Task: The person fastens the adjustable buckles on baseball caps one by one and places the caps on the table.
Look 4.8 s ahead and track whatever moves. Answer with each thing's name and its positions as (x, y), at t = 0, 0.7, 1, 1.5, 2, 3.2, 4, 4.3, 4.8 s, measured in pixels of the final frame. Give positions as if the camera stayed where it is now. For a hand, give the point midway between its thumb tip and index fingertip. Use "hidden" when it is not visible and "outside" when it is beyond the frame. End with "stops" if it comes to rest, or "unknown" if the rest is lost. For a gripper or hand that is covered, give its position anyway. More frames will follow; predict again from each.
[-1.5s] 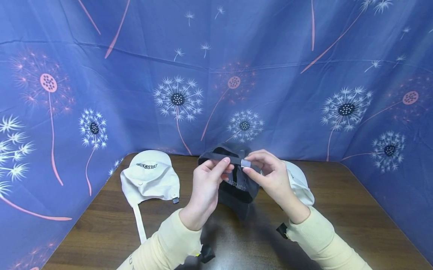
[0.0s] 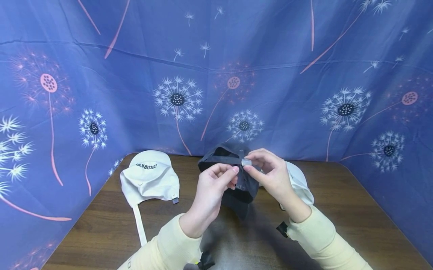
left hand: (241, 171) (236, 164) (237, 163) (237, 161) (239, 164) (244, 168) (243, 168) (246, 169) (247, 171)

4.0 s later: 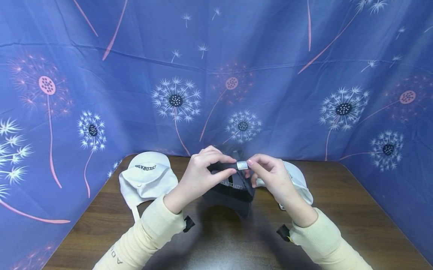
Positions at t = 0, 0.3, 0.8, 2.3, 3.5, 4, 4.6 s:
right hand: (251, 166) (252, 167) (252, 169) (260, 170) (246, 166) (240, 165) (243, 167)

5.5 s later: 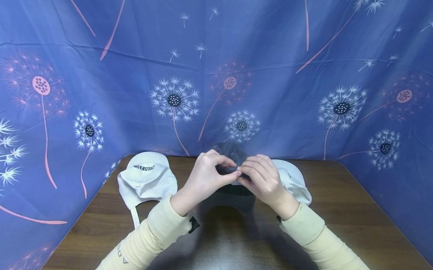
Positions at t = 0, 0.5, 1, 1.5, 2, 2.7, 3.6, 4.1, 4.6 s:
dark gray baseball cap: (227, 184) (226, 179) (226, 179) (226, 179) (227, 178) (227, 176) (228, 171) (231, 168) (233, 173)
left hand: (242, 171) (225, 153) (210, 148) (213, 156) (216, 164) (216, 165) (218, 160) (221, 155) (225, 157)
right hand: (242, 172) (244, 175) (247, 180) (249, 182) (249, 183) (243, 191) (253, 165) (257, 156) (252, 163)

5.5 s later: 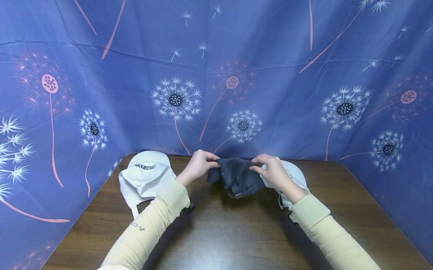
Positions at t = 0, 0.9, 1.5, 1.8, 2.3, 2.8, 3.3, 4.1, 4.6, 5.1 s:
left hand: (226, 165) (229, 180) (231, 183) (230, 183) (221, 180) (204, 177) (178, 177) (146, 187) (146, 192) (147, 195)
right hand: (255, 167) (258, 180) (258, 182) (256, 182) (250, 184) (240, 185) (229, 184) (207, 189) (196, 198) (191, 202)

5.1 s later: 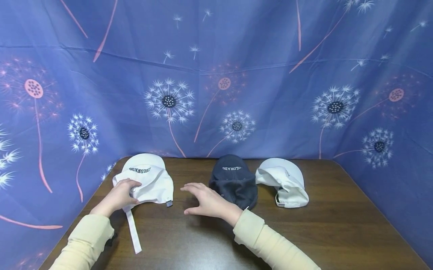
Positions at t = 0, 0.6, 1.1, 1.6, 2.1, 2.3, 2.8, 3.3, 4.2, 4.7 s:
white Colorado baseball cap: (145, 181) (145, 181) (145, 182) (144, 182) (144, 180) (146, 178) (150, 176) (158, 177) (174, 180) (186, 181)
left hand: (141, 196) (140, 190) (138, 182) (137, 173) (138, 165) (139, 162) (145, 158) (155, 156) (176, 155) (189, 154)
right hand: (185, 202) (182, 207) (182, 208) (182, 207) (181, 203) (181, 202) (184, 193) (187, 183) (197, 180) (216, 162)

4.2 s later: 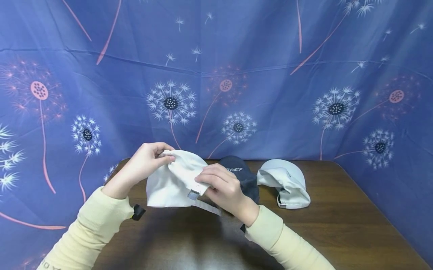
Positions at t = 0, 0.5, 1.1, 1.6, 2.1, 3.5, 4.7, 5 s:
white Colorado baseball cap: (177, 180) (189, 181) (206, 188) (218, 190) (221, 189) (219, 193) stops
left hand: (178, 156) (192, 155) (205, 161) (216, 162) (215, 155) (234, 163) (235, 166) (233, 166)
right hand: (199, 181) (218, 163) (228, 159) (242, 157) (246, 156) (242, 159) (241, 169) (240, 172)

